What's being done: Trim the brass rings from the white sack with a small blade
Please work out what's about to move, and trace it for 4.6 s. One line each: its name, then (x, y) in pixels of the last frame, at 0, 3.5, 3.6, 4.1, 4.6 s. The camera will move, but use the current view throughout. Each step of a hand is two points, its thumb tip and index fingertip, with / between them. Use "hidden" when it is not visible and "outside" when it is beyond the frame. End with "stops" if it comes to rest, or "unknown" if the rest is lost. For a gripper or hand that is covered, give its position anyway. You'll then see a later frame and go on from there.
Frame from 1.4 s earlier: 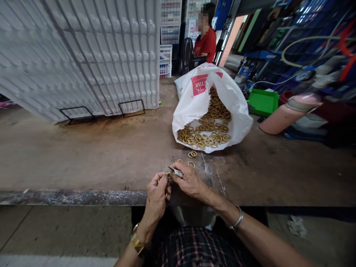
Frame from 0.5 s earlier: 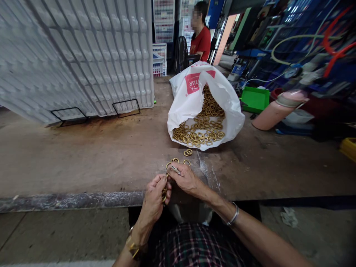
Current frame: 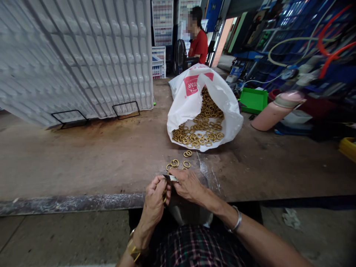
small blade with white-wrapped handle: (171, 178) (190, 154) (192, 154) (198, 177) (191, 175)
handful of brass rings: hidden (186, 152) (187, 154) (189, 178) (181, 182)
right hand: (175, 179)/(171, 179) (192, 156)/(189, 151) (193, 156)/(189, 152) (191, 176)/(190, 183) (181, 176)/(185, 190)

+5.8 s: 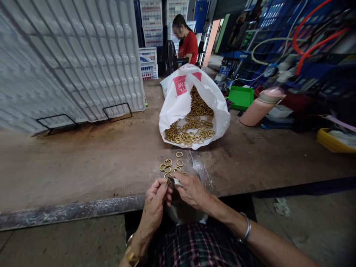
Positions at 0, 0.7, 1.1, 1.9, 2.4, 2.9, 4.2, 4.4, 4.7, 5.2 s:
small blade with white-wrapped handle: (176, 182) (184, 156) (181, 152) (173, 174) (172, 174) (174, 174) (184, 158) (181, 159) (182, 159) (174, 169)
handful of brass rings: (168, 183) (169, 184) (162, 192) (162, 181) (163, 189) (162, 188) (153, 196) (155, 194) (160, 193) (162, 186)
brass ring: (179, 154) (179, 154) (179, 154) (159, 178) (160, 180) (158, 180) (148, 196) (150, 194) hidden hidden
brass ring: (180, 162) (180, 162) (180, 162) (180, 162) (180, 162) (180, 162) (180, 162) (180, 162) (177, 164) (166, 183)
left hand: (167, 182)/(168, 187) (169, 183)/(171, 189) (163, 182)/(164, 182) (163, 178)/(165, 182) (163, 180)/(165, 184) (161, 181)/(161, 186) (155, 184)/(156, 181) (156, 183)/(157, 183) (164, 179)/(162, 179) (168, 185)/(166, 178)
right hand: (177, 183)/(172, 184) (186, 161)/(183, 159) (180, 155)/(180, 152) (165, 175)/(166, 178) (165, 174)/(167, 183) (169, 175)/(165, 178) (181, 159)/(181, 160) (180, 162)/(180, 161) (180, 163)/(179, 162) (168, 180)/(167, 179)

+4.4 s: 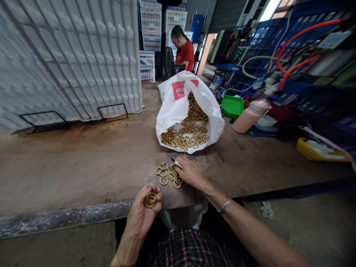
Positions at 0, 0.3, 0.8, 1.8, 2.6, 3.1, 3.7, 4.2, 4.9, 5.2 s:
small blade with white-wrapped handle: (177, 163) (178, 163) (171, 174) (170, 177) (161, 187) (167, 162) (172, 164) (168, 169) (164, 173) (164, 171)
handful of brass rings: (151, 200) (156, 198) (158, 191) (158, 195) (156, 198) (150, 206) (152, 193) (156, 184) (155, 187) (155, 187)
brass ring: (174, 168) (174, 168) (164, 187) (161, 187) (158, 191) (153, 190) hidden hidden hidden hidden
left hand: (152, 187)/(153, 187) (161, 183)/(158, 183) (165, 190)/(163, 182) (160, 188)/(162, 193) (156, 190)/(157, 197) (152, 187)/(154, 190) (156, 177)/(155, 178) (156, 174)/(156, 177) (156, 177)/(158, 183) (155, 179)/(156, 185)
right hand: (176, 166)/(176, 165) (176, 166)/(175, 166) (164, 184)/(164, 184) (163, 179)/(164, 186) (167, 188)/(162, 186) (167, 164)/(166, 162) (167, 165)/(165, 165) (160, 170)/(160, 175) (157, 175)/(158, 180) (158, 174)/(158, 179)

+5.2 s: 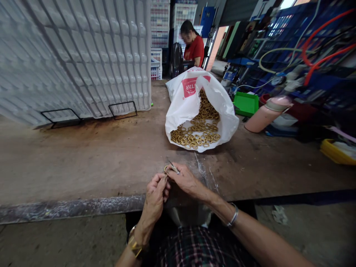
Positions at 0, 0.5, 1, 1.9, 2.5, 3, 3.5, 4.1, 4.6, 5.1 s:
small blade with white-wrapped handle: (174, 168) (169, 178) (175, 164) (171, 170) (170, 171) (169, 169) (168, 181) (166, 180) (171, 165) (169, 165)
handful of brass rings: (166, 184) (164, 184) (164, 183) (159, 188) (158, 190) (158, 191) (156, 190) (156, 190) (153, 196) (156, 194)
left hand: (166, 176)/(167, 182) (164, 176)/(165, 180) (163, 179)/(164, 184) (161, 176)/(161, 177) (161, 182)/(158, 183) (161, 182)/(160, 182) (161, 181)/(159, 183) (159, 181)/(155, 184) (156, 185)/(156, 187) (161, 190)/(159, 178)
right hand: (168, 171)/(168, 176) (174, 180)/(169, 178) (177, 169)/(174, 168) (163, 172)/(162, 174) (160, 177)/(159, 176) (160, 174)/(158, 179) (171, 181)/(166, 182) (170, 177)/(167, 176) (171, 167)/(170, 165) (172, 168)/(170, 169)

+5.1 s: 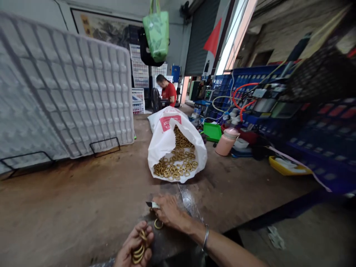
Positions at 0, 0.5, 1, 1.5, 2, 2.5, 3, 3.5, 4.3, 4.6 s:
small blade with white-wrapped handle: (154, 205) (159, 211) (167, 205) (164, 182) (158, 181) (158, 179) (158, 179) (154, 186) (151, 189) (150, 190)
handful of brass rings: (139, 248) (150, 235) (161, 223) (156, 191) (150, 188) (145, 186) (148, 185) (146, 185) (142, 190) (142, 191)
brass ring: (154, 211) (155, 215) (163, 214) (157, 186) (149, 180) stops
right hand: (156, 208)/(155, 208) (161, 216)/(160, 221) (162, 207)/(167, 214) (159, 183)/(160, 191) (149, 180)/(151, 188) (151, 180)/(149, 187) (151, 179)/(150, 186) (153, 187)/(150, 190) (155, 190)/(149, 190) (155, 190)/(150, 190)

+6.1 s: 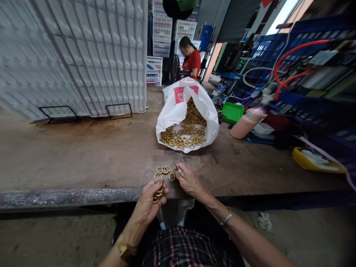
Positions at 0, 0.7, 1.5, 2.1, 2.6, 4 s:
small blade with white-wrapped handle: (180, 171) (173, 175) (169, 173) (166, 181) (174, 169) (169, 178)
handful of brass rings: (158, 195) (159, 190) (158, 193) (158, 190) (157, 196) (149, 192)
brass ring: (175, 171) (163, 177) (162, 179) (160, 180) (162, 185) hidden
brass ring: (172, 177) hidden hidden hidden (172, 177) (159, 181)
left hand: (163, 182)/(162, 181) (162, 177)/(162, 179) (162, 179)/(162, 185) (160, 178)/(160, 184) (161, 184)/(162, 190) (158, 184)/(160, 186)
right hand: (175, 172)/(173, 171) (165, 175)/(163, 177) (162, 174)/(164, 181) (168, 183)/(164, 183) (178, 175)/(174, 173) (160, 178)/(161, 181)

